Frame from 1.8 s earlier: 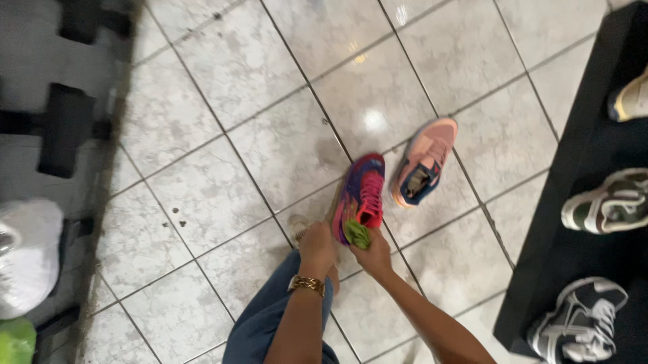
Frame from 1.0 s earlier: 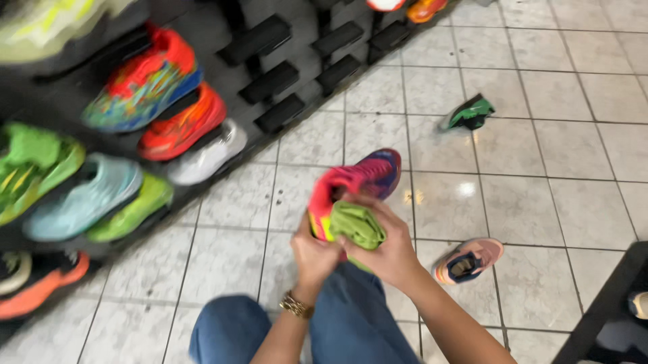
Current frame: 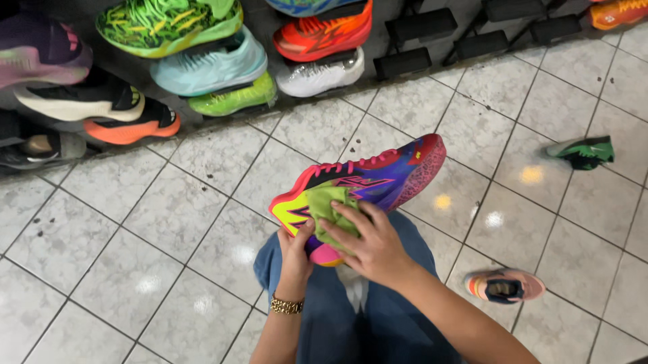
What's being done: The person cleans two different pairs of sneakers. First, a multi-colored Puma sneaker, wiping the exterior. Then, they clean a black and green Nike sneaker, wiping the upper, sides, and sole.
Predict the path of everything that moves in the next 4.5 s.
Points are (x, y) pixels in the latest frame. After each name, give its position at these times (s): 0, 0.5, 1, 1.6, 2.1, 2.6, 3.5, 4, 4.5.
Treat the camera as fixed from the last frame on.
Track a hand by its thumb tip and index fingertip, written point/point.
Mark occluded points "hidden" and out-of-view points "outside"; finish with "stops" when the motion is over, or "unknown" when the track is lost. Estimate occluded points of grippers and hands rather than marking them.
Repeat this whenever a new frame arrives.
multi-colored Puma sneaker: (359, 192) (373, 240) (386, 249) (398, 256) (398, 265) (385, 257) (383, 253) stops
green cleaning cloth: (332, 212) (443, 215) (323, 272) (335, 252) (330, 277) (459, 219) (353, 300) (450, 223) (470, 236)
left hand: (315, 210)/(300, 209) (333, 245)/(328, 237) (320, 249)/(315, 242) (325, 260)/(338, 260) (311, 265)/(340, 243) (330, 239)/(337, 245) (330, 241)/(336, 248) (328, 242)/(333, 258) (322, 241)/(323, 251)
right hand: (330, 248)/(317, 223) (420, 234)/(428, 213) (335, 299)/(314, 287) (327, 281)/(320, 263) (322, 302)/(320, 284) (447, 227)/(457, 214) (363, 316)/(350, 308) (454, 240)/(453, 229) (449, 258)/(456, 244)

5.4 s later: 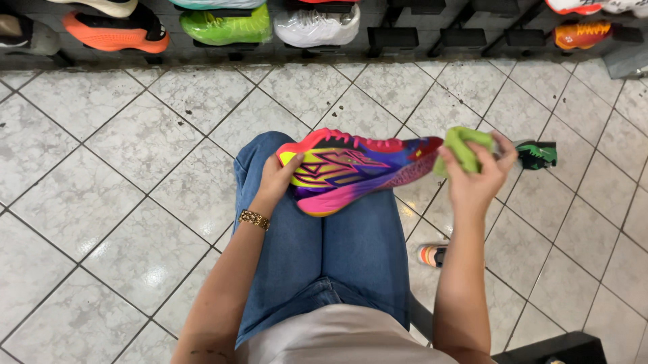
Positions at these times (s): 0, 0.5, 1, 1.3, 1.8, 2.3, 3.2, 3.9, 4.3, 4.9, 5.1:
multi-colored Puma sneaker: (356, 168) (360, 164) (359, 172) (364, 177) (361, 178) (359, 176) (341, 174) stops
green cleaning cloth: (465, 149) (306, 201) (422, 165) (448, 174) (394, 178) (454, 165) (365, 156) (346, 142) (383, 134) (374, 160) (400, 155)
left hand: (309, 154)/(304, 161) (301, 152)/(300, 164) (313, 164)/(307, 158) (332, 207)/(328, 157) (326, 209)/(323, 157) (306, 217)/(298, 146) (303, 224)/(272, 155) stops
right hand: (439, 149)/(464, 145) (297, 210)/(304, 197) (408, 170)/(427, 159) (446, 170)/(457, 159) (381, 180)/(387, 166) (454, 157)/(461, 151) (355, 167)/(357, 154) (342, 155)/(336, 144) (368, 142)/(374, 131) (368, 172)/(361, 157) (389, 162)/(389, 150)

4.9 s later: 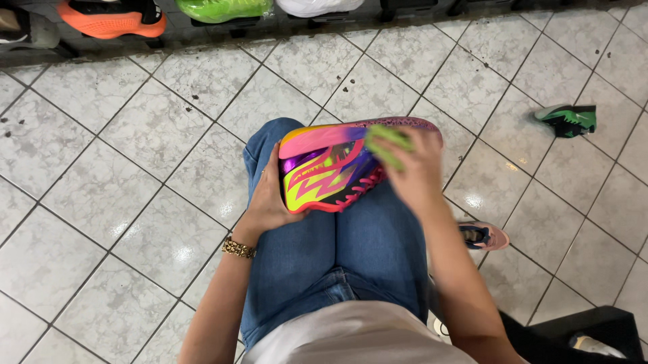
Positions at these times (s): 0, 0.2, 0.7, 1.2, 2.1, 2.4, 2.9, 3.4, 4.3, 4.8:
multi-colored Puma sneaker: (352, 162) (352, 159) (357, 156) (353, 159) (358, 150) (348, 157) (364, 148) (355, 152) (359, 161) (361, 160)
green cleaning cloth: (387, 145) (415, 138) (308, 190) (397, 159) (323, 173) (394, 124) (323, 154) (461, 137) (344, 180) (346, 168)
left hand: (310, 215)/(276, 144) (310, 214)/(275, 144) (308, 215)/(277, 145) (309, 211)/(273, 141) (310, 212)/(276, 144) (311, 211)/(275, 141) (309, 212)/(278, 149) (301, 224)/(270, 126) (332, 210)/(312, 148) (334, 208)/(314, 146)
right hand: (380, 158)/(372, 143) (403, 146)/(403, 133) (306, 202)/(297, 197) (385, 163)/(388, 150) (316, 176)/(306, 161) (381, 129)/(397, 110) (317, 162)/(313, 140) (472, 122)/(473, 122) (338, 181)/(340, 161) (343, 173)/(349, 155)

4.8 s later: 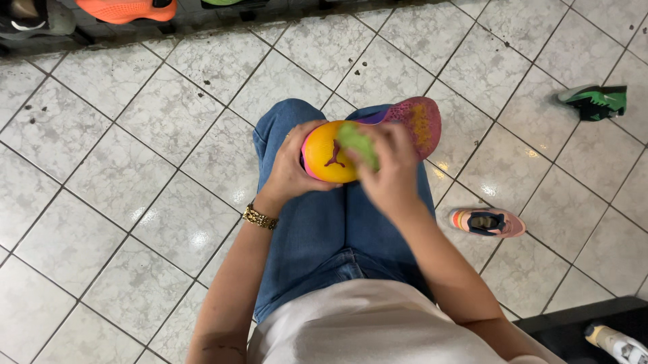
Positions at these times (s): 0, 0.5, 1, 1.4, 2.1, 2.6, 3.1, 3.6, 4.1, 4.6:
multi-colored Puma sneaker: (373, 136) (374, 151) (375, 151) (377, 152) (365, 132) (355, 134) (355, 135) (353, 135) (359, 132) (363, 130)
green cleaning cloth: (357, 145) (457, 120) (454, 118) (435, 132) (461, 141) (416, 109) (384, 132) (403, 117) (294, 170) (295, 124)
left hand: (345, 185)/(325, 122) (348, 191)/(331, 134) (348, 192)/(333, 135) (349, 194)/(335, 139) (335, 180)/(310, 142) (319, 181)/(301, 151) (321, 186)/(256, 129) (322, 187)/(255, 130) stops
right hand: (354, 150)/(360, 130) (451, 113)/(464, 104) (447, 114)/(461, 103) (428, 126)/(439, 110) (468, 121)/(473, 115) (414, 115)/(418, 102) (382, 138)/(378, 130) (393, 114)/(403, 101) (290, 176)/(279, 164) (294, 135)/(289, 119)

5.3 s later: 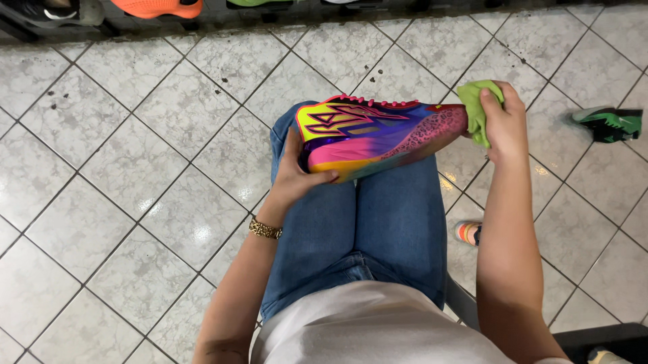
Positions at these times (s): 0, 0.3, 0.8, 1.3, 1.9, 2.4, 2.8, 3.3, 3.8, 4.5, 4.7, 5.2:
multi-colored Puma sneaker: (377, 136) (376, 133) (375, 143) (378, 158) (372, 149) (377, 150) (379, 150) (363, 157) (367, 153) (371, 153) (371, 153) (362, 153)
green cleaning cloth: (478, 107) (476, 130) (383, 130) (484, 144) (290, 190) (339, 194) (303, 152) (348, 130) (429, 116) (299, 199) (404, 149) (378, 153)
left hand: (335, 173)/(295, 126) (344, 174)/(284, 103) (335, 157)/(320, 137) (329, 205)/(317, 196) (325, 192)/(277, 151) (327, 196)/(294, 155) (328, 197)/(296, 159) (327, 194)/(294, 155) stops
right hand: (485, 90)/(482, 88) (477, 114)/(484, 106) (377, 126)/(378, 107) (491, 129)/(495, 120) (293, 197)/(281, 191) (335, 203)/(325, 197) (302, 155)/(292, 145) (339, 138)/(332, 115) (413, 122)/(418, 96) (310, 191)/(299, 180) (398, 156)/(400, 141) (371, 158)/(374, 144)

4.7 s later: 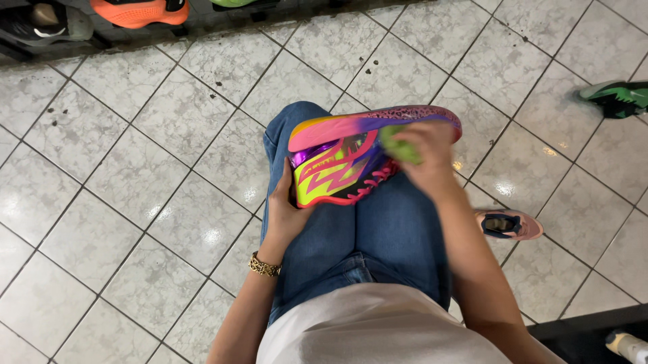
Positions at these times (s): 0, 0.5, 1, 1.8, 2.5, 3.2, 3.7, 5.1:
multi-colored Puma sneaker: (367, 152) (357, 152) (366, 136) (374, 161) (381, 161) (381, 164) (363, 151) (355, 161)
green cleaning cloth: (400, 146) (373, 151) (473, 134) (385, 146) (441, 126) (427, 132) (461, 132) (414, 129)
left hand: (323, 198)/(288, 157) (322, 199)/(285, 158) (314, 184)/(281, 147) (355, 206)/(324, 143) (352, 202)/(330, 144) (351, 205)/(331, 148) (327, 183)/(326, 164) (316, 176)/(294, 153)
right hand: (395, 153)/(395, 138) (367, 157)/(367, 143) (494, 118)/(492, 114) (376, 149)/(380, 125) (438, 115)/(441, 101) (416, 127)/(427, 115) (459, 119)/(466, 104) (403, 128)/(407, 112)

